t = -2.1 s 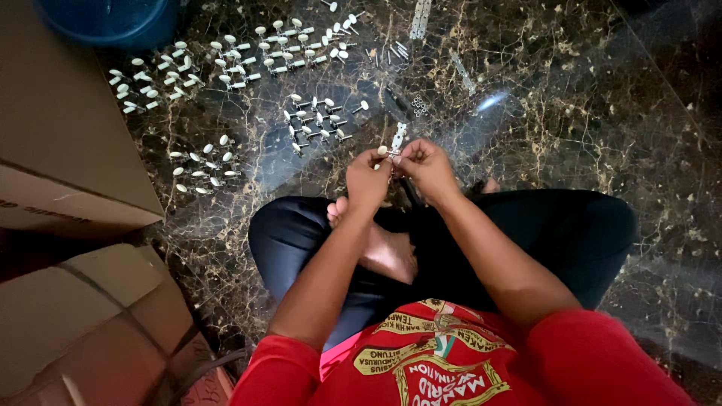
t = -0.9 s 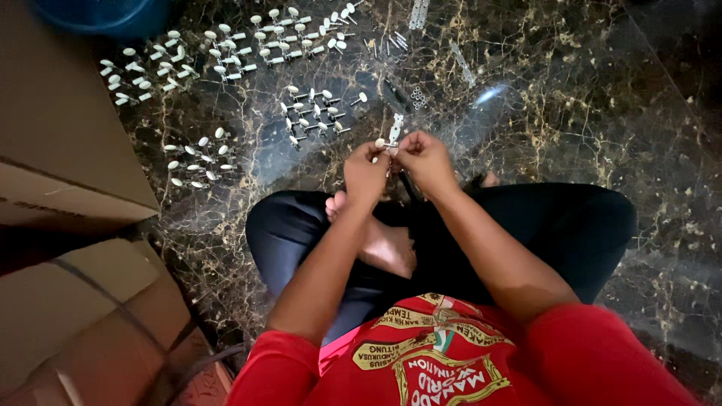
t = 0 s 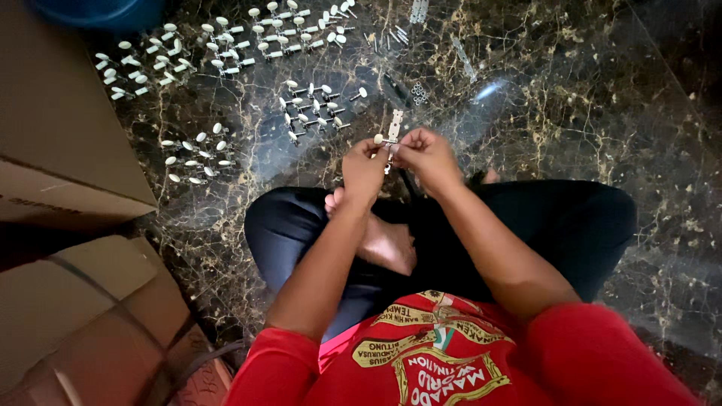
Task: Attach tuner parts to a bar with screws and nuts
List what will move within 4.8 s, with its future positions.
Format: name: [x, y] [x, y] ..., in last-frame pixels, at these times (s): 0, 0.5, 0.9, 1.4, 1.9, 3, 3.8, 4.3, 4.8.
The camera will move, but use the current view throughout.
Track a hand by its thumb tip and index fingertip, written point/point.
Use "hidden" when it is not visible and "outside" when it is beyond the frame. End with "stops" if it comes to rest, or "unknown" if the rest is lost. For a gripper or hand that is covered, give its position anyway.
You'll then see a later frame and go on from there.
black-handled screwdriver: [407, 180] [407, 180] [407, 180] [407, 180] [407, 180] [407, 180] [455, 122] [436, 128] [415, 123]
right hand: [394, 146]/[401, 143] [396, 145]/[403, 144] [394, 146]/[400, 145] [394, 146]/[400, 144] [395, 147]/[400, 144] [414, 143]/[410, 146] [458, 134]/[468, 128] [428, 126]/[433, 117] [405, 126]/[410, 118]

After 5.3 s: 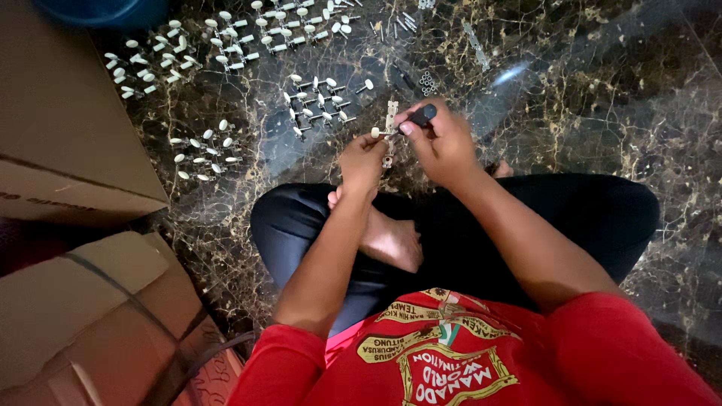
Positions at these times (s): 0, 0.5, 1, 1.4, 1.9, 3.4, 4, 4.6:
metal tuner bar with white pegs: [390, 134] [390, 134] [390, 136] [387, 137] [381, 151] [369, 153] stops
left hand: [383, 144]/[382, 137] [386, 143]/[385, 139] [384, 145]/[382, 139] [385, 143]/[382, 139] [380, 144]/[379, 139] [364, 141]/[364, 143] [371, 141]/[369, 143] [373, 133]/[371, 142]
right hand: [409, 120]/[411, 114] [408, 121]/[411, 115] [402, 135]/[402, 104] [398, 132]/[403, 111] [384, 111]/[396, 104] [379, 124]/[388, 110] [387, 122]/[388, 116] [388, 123]/[398, 136]

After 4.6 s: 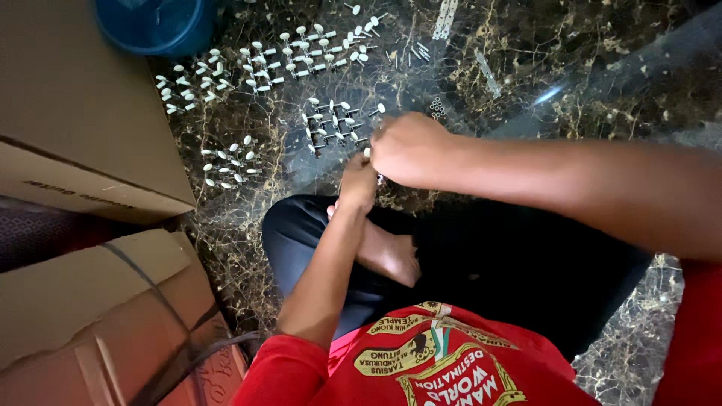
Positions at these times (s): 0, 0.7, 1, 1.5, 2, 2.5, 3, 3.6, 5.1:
metal tuner bar with white pegs: [377, 169] [372, 156] [373, 147] [375, 150] [377, 153] [379, 156] [383, 158] [383, 159] [386, 164]
left hand: [378, 154]/[378, 162] [386, 156]/[389, 160] [376, 161]/[376, 160] [371, 164]/[370, 163] [373, 161]/[374, 162] [374, 163]/[376, 162] [377, 168]/[378, 165] [376, 166]/[378, 164] [378, 173]/[379, 169]
right hand: [382, 148]/[391, 159] [383, 164]/[394, 175] [386, 164]/[399, 178] [373, 165]/[383, 151] [354, 159]/[376, 162] [390, 165]/[396, 171] [386, 162]/[409, 173] [401, 185]/[398, 178] [416, 186]/[421, 186]

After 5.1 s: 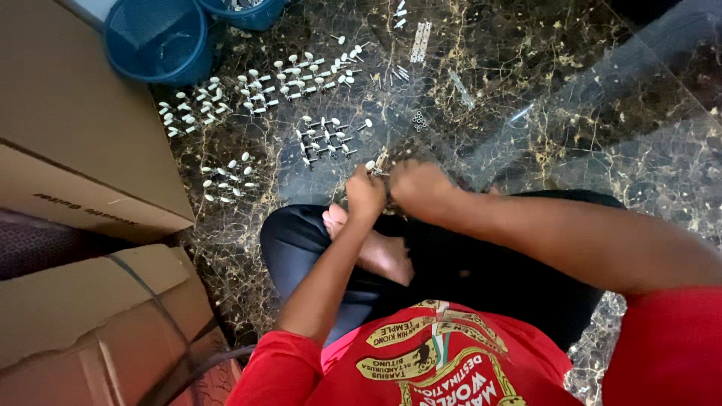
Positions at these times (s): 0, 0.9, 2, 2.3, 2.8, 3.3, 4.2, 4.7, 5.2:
metal tuner bar with white pegs: [377, 170] [345, 164] [353, 149] [363, 157] [370, 150] [355, 154] [372, 151] [353, 142] [337, 134]
black-handled screwdriver: hidden [411, 163] [402, 184] stops
tuning peg with white knob: [365, 125] [365, 125] [365, 125] [365, 120] [373, 132] [381, 144] stops
left hand: [369, 179]/[371, 175] [342, 156]/[349, 152] [338, 151]/[348, 149] [345, 157]/[354, 154] [365, 150]/[367, 148] [347, 147]/[359, 153] [363, 160]/[366, 152] [349, 150]/[350, 139] [338, 153]/[334, 133]
right hand: [405, 184]/[410, 184] [417, 178]/[423, 156] [409, 137]/[416, 133] [369, 129]/[365, 124] [380, 141]/[381, 138] [393, 120]/[396, 122] [384, 150]/[379, 144] [405, 139]/[404, 133] [379, 151]/[385, 141]

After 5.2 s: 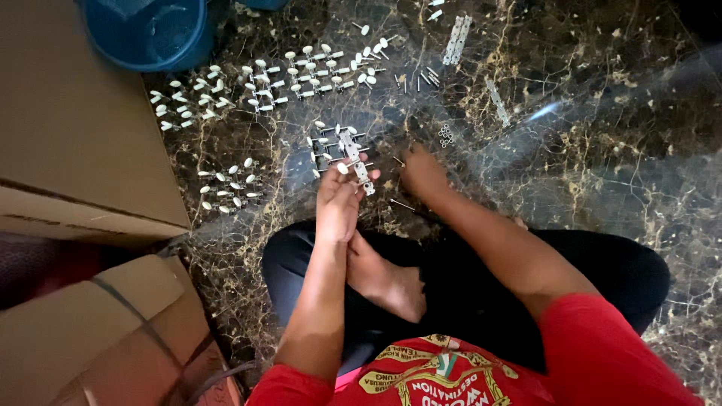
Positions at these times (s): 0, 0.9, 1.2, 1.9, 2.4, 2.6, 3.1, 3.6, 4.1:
metal tuner bar with white pegs: [357, 162] [379, 180] [386, 192] [431, 213] [435, 202] [438, 200] [439, 217] stops
tuning peg with white knob: [400, 162] [432, 175] [450, 164] [429, 207] [424, 197] [427, 201] [425, 201] [419, 206] [422, 208]
left hand: [356, 184]/[353, 161] [364, 178]/[370, 177] [373, 185]/[386, 182] [426, 211]/[428, 196] [419, 202]/[425, 206] [430, 206]/[434, 203] [426, 207]/[426, 207] [423, 212]/[415, 210] [425, 209]/[413, 215]
right hand: [399, 171]/[406, 160] [431, 178]/[425, 157] [445, 167]/[452, 154] [442, 199]/[430, 196] [430, 203]/[425, 199] [436, 201]/[426, 199] [437, 200]/[428, 208] [424, 211]/[427, 221] [432, 205]/[432, 221]

